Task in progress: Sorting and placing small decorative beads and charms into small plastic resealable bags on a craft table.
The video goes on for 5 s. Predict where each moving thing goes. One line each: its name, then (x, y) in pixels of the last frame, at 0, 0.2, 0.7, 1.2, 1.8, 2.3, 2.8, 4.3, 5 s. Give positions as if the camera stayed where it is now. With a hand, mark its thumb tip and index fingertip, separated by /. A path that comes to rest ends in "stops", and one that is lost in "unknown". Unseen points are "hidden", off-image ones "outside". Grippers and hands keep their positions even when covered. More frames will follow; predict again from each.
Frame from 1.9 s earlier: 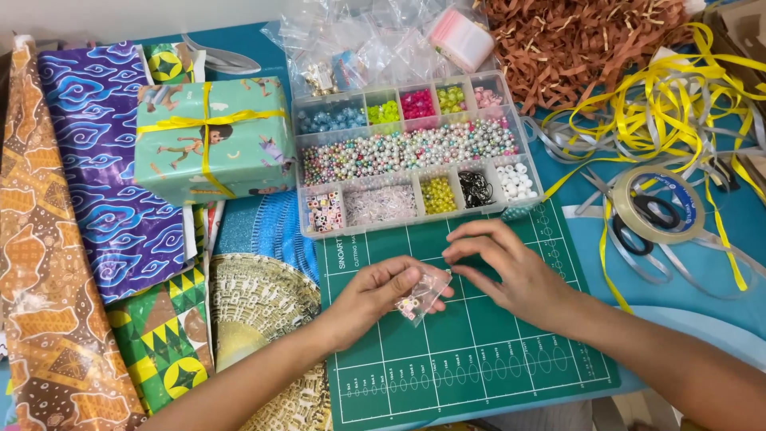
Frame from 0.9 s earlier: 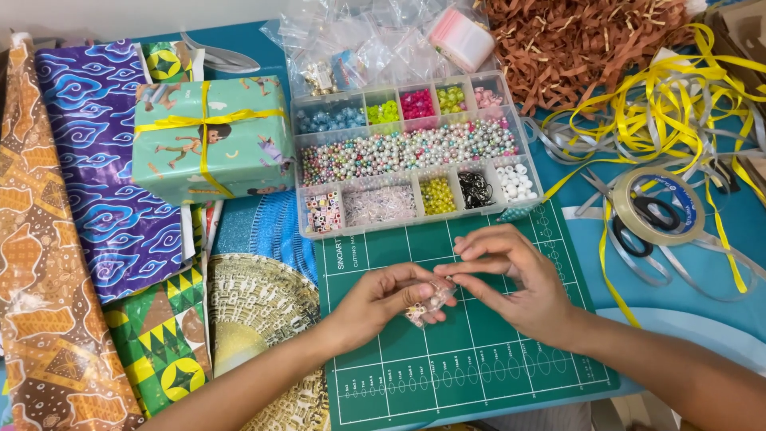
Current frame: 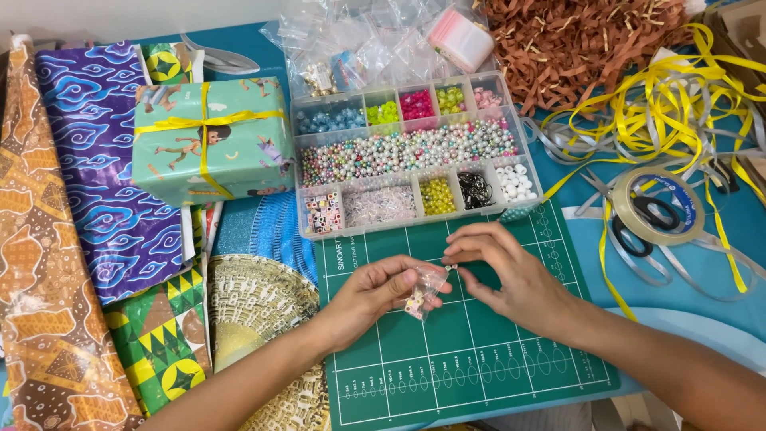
left hand: (416, 270)/(444, 270) (417, 271)/(443, 269) (435, 291)/(451, 283) (421, 281)/(448, 278) (422, 277)/(444, 273) (436, 300)/(449, 286) (418, 277)/(437, 266) (421, 272)/(442, 261) (425, 287)/(437, 273)
right hand: (460, 272)/(447, 251) (462, 271)/(450, 248) (459, 277)/(466, 258) (466, 268)/(451, 251) (456, 273)/(443, 251) (462, 281)/(470, 266) (440, 292)/(440, 245) (450, 274)/(447, 249) (457, 268)/(460, 231)

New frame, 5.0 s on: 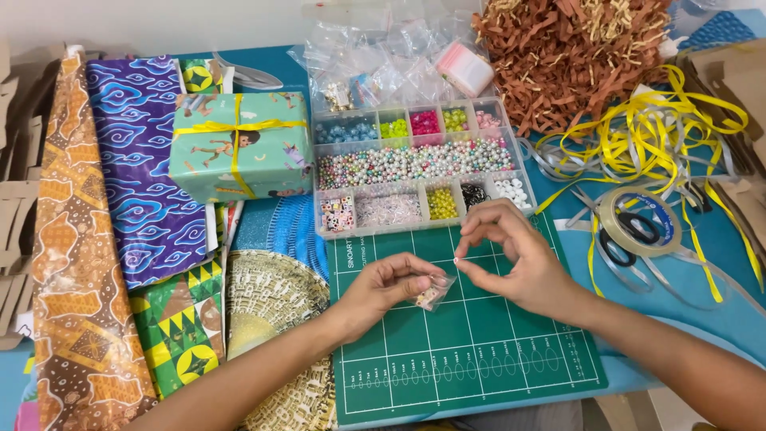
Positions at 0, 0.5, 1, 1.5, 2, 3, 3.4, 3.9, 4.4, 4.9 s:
small clear resealable bag of letter beads: (432, 292) (429, 292) (437, 277) (446, 279) (439, 279) (426, 303) (422, 315) (421, 310) stops
left hand: (430, 281)/(441, 270) (429, 278)/(438, 269) (437, 296)/(451, 277) (416, 263)/(445, 248) (437, 303)/(450, 282) (424, 297)/(449, 287) (421, 306)/(449, 296) stops
right hand: (460, 264)/(463, 229) (451, 272)/(447, 255) (450, 272)/(450, 267) (462, 281)/(461, 274) (453, 272)/(452, 270) (457, 289)/(454, 277) (363, 205)/(340, 205) (366, 215)/(336, 224) (349, 244)/(318, 222) (348, 243)/(316, 226)

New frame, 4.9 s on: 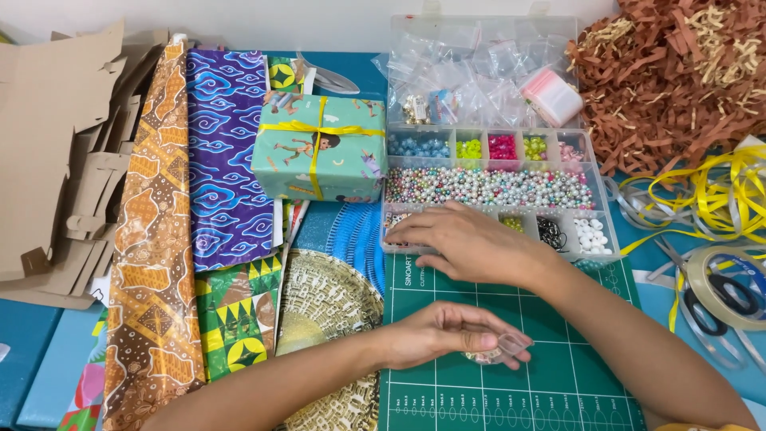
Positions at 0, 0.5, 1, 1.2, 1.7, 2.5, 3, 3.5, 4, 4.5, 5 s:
right hand: (417, 264)/(386, 240) (417, 262)/(390, 234) (400, 264)/(393, 239) (398, 260)/(389, 241) (404, 265)/(390, 233) (394, 259)/(391, 239) (396, 260)/(400, 238) (411, 256)/(399, 241) stops

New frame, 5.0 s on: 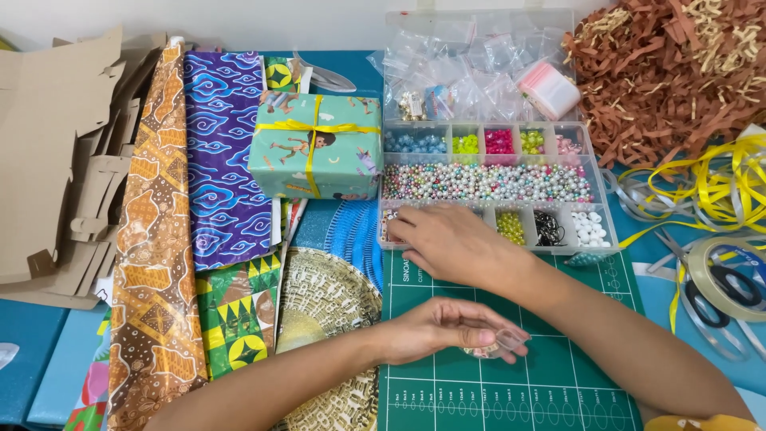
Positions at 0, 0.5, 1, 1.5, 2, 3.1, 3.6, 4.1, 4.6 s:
small clear resealable bag of letter beads: (494, 342) (495, 341) (494, 342) (494, 343) (495, 345) (486, 294) (484, 291) (498, 311) (500, 316)
left hand: (492, 339)/(525, 335) (491, 339)/(524, 335) (491, 339)/(524, 335) (491, 339)/(524, 335) (490, 343)/(523, 336) (482, 288)/(508, 280) (481, 283)/(506, 280) (501, 318)/(516, 303) (504, 326)/(518, 307)
right hand: (409, 255)/(394, 237) (405, 253)/(400, 238) (404, 258)/(407, 248) (405, 252)/(405, 247) (418, 249)/(412, 243) (548, 293)/(538, 290) (506, 332)/(520, 327) (540, 317)/(574, 308) (532, 331)/(553, 327)

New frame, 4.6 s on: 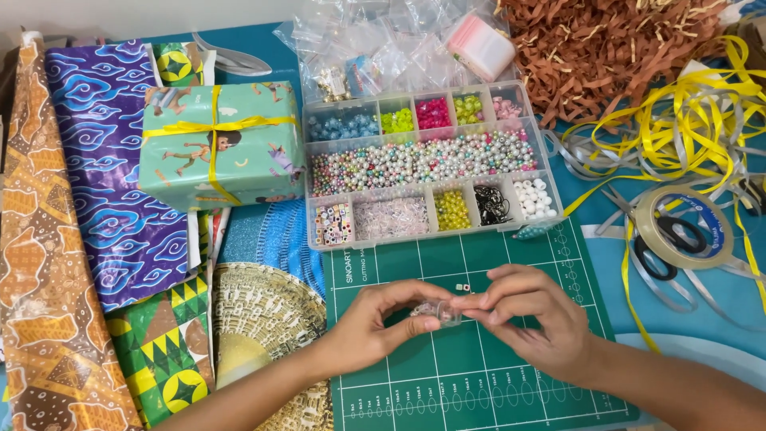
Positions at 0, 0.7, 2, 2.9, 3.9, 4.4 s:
small clear resealable bag of letter beads: (436, 312) (431, 299) (426, 297) (435, 300) (435, 310) (435, 317)
left hand: (439, 324)/(455, 299) (422, 300)/(445, 282) (419, 295)/(444, 277) (426, 304)/(448, 284) (436, 318)/(456, 294) (440, 327)/(458, 301)
right hand: (473, 322)/(490, 317) (463, 294)/(461, 273) (479, 296)/(460, 276) (475, 301)/(463, 273) (473, 314)/(467, 308) (474, 326)/(465, 321)

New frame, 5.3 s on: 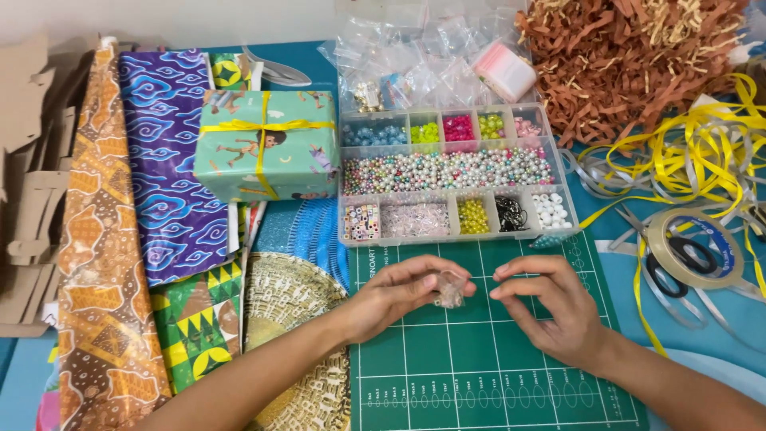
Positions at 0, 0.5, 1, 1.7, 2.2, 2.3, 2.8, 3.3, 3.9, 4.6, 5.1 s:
small clear resealable bag of letter beads: (450, 290) (439, 331) (437, 338) (439, 335) (436, 334) (436, 334) (439, 321) (445, 307) (453, 310) (453, 311) (461, 311)
left hand: (437, 282)/(464, 275) (443, 314)/(473, 319) (444, 326)/(471, 330) (444, 321)/(471, 327) (442, 318)/(472, 325) (442, 319)/(472, 325) (440, 305)/(471, 304) (445, 301)/(467, 296) (447, 305)/(469, 296) (448, 307)/(473, 287) (461, 319)/(466, 302)
right hand: (503, 297)/(495, 292) (377, 247)/(373, 224) (367, 249)/(361, 224) (367, 251)/(357, 237) (380, 258)/(369, 234) (370, 260)/(367, 237) (357, 250)/(358, 238) (466, 302)/(457, 286) (476, 311)/(463, 298) (478, 311)/(450, 290) (477, 307)/(479, 290)

